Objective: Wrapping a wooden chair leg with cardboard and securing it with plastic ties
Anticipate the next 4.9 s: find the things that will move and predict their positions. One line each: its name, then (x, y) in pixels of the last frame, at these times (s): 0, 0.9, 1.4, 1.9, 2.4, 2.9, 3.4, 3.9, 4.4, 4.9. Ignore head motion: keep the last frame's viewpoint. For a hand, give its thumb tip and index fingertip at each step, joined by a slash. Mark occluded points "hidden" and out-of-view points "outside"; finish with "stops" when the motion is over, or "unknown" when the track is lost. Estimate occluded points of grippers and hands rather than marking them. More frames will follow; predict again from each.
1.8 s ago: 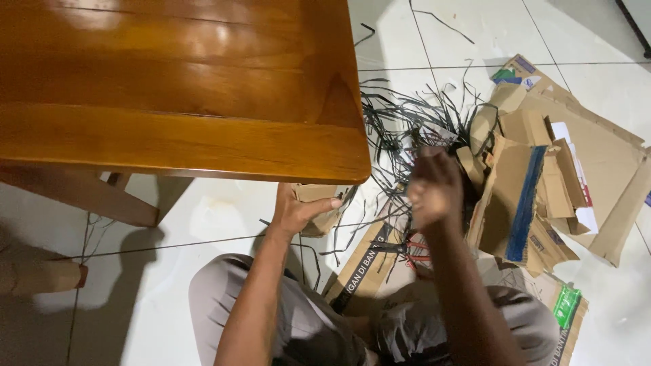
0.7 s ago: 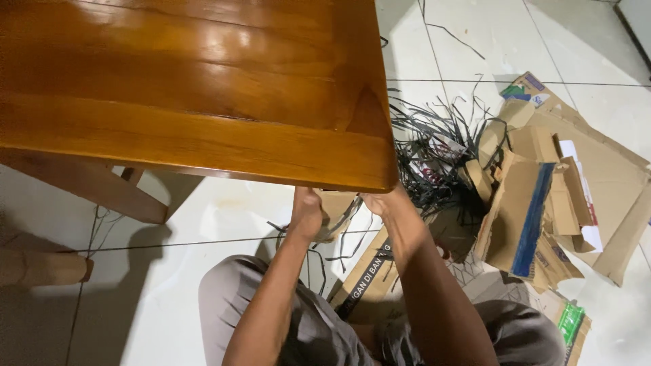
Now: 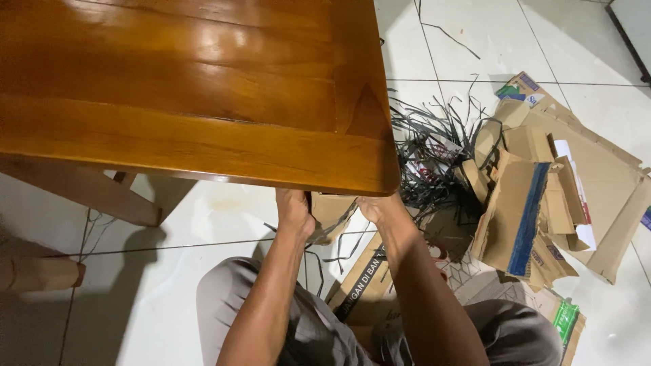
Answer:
black plastic tie: hidden (332, 220) (326, 230) (322, 232) (328, 244) (336, 244) (327, 237) (326, 228) (339, 239) (342, 235)
left hand: (300, 173)/(302, 158) (296, 198)/(305, 206) (309, 232)/(319, 229) (318, 236)/(319, 239) (327, 245)/(327, 246) (334, 252)/(332, 248) (344, 249)/(338, 247) (320, 242)/(315, 233) (329, 236)/(316, 216) (329, 235)/(328, 227)
right hand: (414, 232)/(406, 221) (366, 206)/(354, 192) (341, 230)/(334, 229) (331, 259)/(322, 244) (335, 269)/(330, 254) (348, 265)/(340, 266) (322, 229)/(327, 242) (336, 229)/(335, 239) (351, 259)/(350, 274) (351, 254)/(356, 268)

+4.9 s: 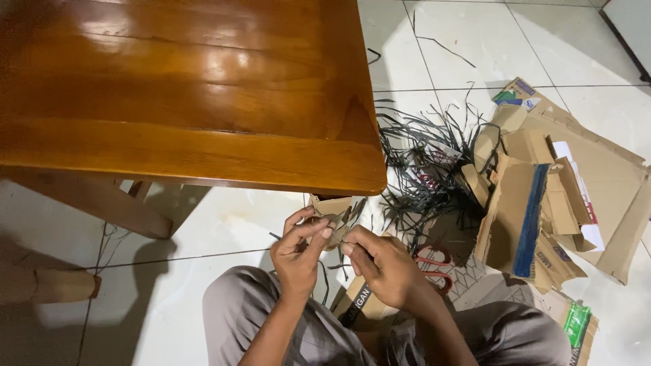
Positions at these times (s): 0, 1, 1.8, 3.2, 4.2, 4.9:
black plastic tie: (338, 230) (331, 227) (334, 221) (337, 223) (351, 213) (346, 211)
left hand: (326, 231)/(325, 223) (323, 238)/(324, 233) (325, 226)/(328, 220) (328, 233)/(333, 231) stops
right hand: (346, 246)/(352, 260) (342, 236)/(337, 228) (342, 225)/(339, 221) (349, 229)/(349, 226) (381, 207)/(375, 209) (367, 179)/(370, 178)

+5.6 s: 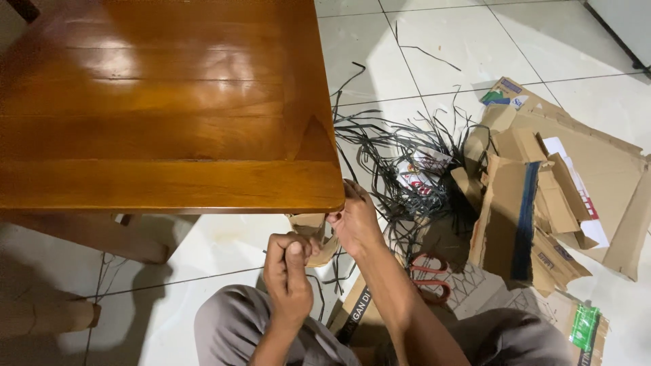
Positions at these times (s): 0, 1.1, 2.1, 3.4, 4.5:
left hand: (294, 246)/(305, 255) (287, 235)/(300, 239) (329, 246)/(334, 243) (311, 234)/(313, 226) (309, 234)/(312, 229)
right hand: (332, 201)/(340, 198) (335, 229)/(325, 228) (328, 236)/(320, 235) (324, 239)/(322, 232) (328, 234)/(334, 236)

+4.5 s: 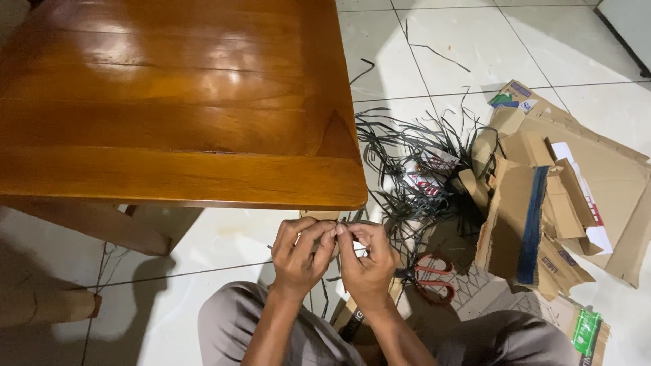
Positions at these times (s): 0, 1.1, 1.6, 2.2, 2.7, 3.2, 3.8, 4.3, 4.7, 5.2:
folded cardboard sleeve: (321, 216) (321, 216) (321, 216) (321, 216) (321, 216) (326, 231) (319, 229) stops
left hand: (327, 229)/(330, 224) (322, 232)/(327, 226) (323, 225)/(325, 225) (323, 227)/(323, 224) (284, 233)/(283, 217) (290, 230)/(303, 214) (301, 224)/(304, 216) (298, 220)/(300, 211) (295, 220)/(308, 211) (303, 250)/(301, 253)
right hand: (344, 230)/(350, 231) (336, 237)/(331, 234) (355, 229)/(351, 225) (352, 234)/(344, 231) (341, 248)/(338, 251) (327, 256)/(328, 233) (322, 251)/(328, 219) (330, 256)/(334, 227) (398, 274)/(395, 263) (396, 284)/(404, 276)

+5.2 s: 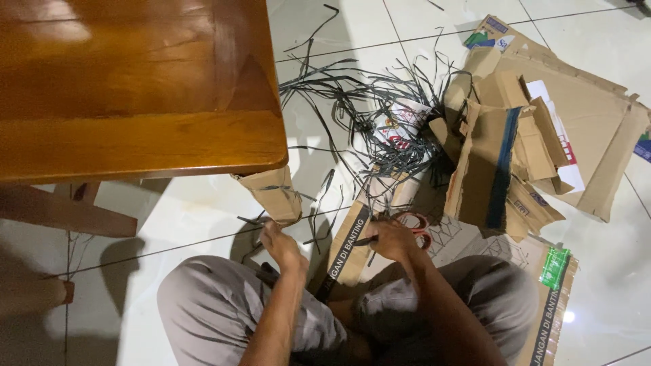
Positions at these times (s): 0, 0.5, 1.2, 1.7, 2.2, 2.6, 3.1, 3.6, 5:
black plastic tie: hidden (359, 224) (359, 216) (351, 213) (346, 221) (351, 212) (356, 213) (340, 232) (353, 232)
left hand: (268, 220)/(269, 223) (340, 231)/(345, 234) (351, 233)/(352, 236) (347, 223)/(348, 224) (335, 225)/(335, 217) (316, 219)/(317, 213) (316, 220)/(318, 212) (316, 217)/(318, 209) (347, 225)/(351, 225)
right hand: (367, 243)/(376, 234) (382, 211)/(390, 203) (375, 200)/(374, 191) (362, 212)/(359, 209) (361, 244)/(355, 227) (379, 219)/(382, 229) (421, 201)/(421, 203) (359, 238)/(352, 228) (359, 240)/(356, 229)

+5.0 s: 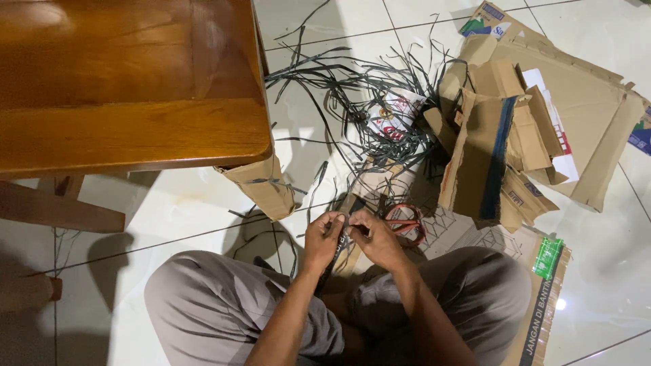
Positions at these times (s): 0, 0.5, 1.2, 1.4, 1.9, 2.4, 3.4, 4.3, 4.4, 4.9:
black plastic tie: (346, 224) (346, 221) (348, 221) (348, 221) (346, 217) (351, 216) (308, 196) (313, 168) stops
left hand: (339, 217)/(344, 217) (343, 216)/(344, 218) (345, 221)/(342, 220) (342, 220)/(343, 223) (331, 218)/(337, 219) (286, 222)/(287, 224) (291, 183)/(259, 165) (226, 196)/(223, 163) (236, 178)/(248, 157) (235, 167)/(242, 168)
right hand: (352, 232)/(349, 220) (350, 226)/(347, 222) (352, 223)/(350, 220) (353, 222)/(351, 218) (358, 219)/(352, 220) (441, 198)/(436, 201) (328, 178)/(320, 168) (281, 166)/(281, 188) (277, 169)/(274, 187) (267, 169)/(261, 171)

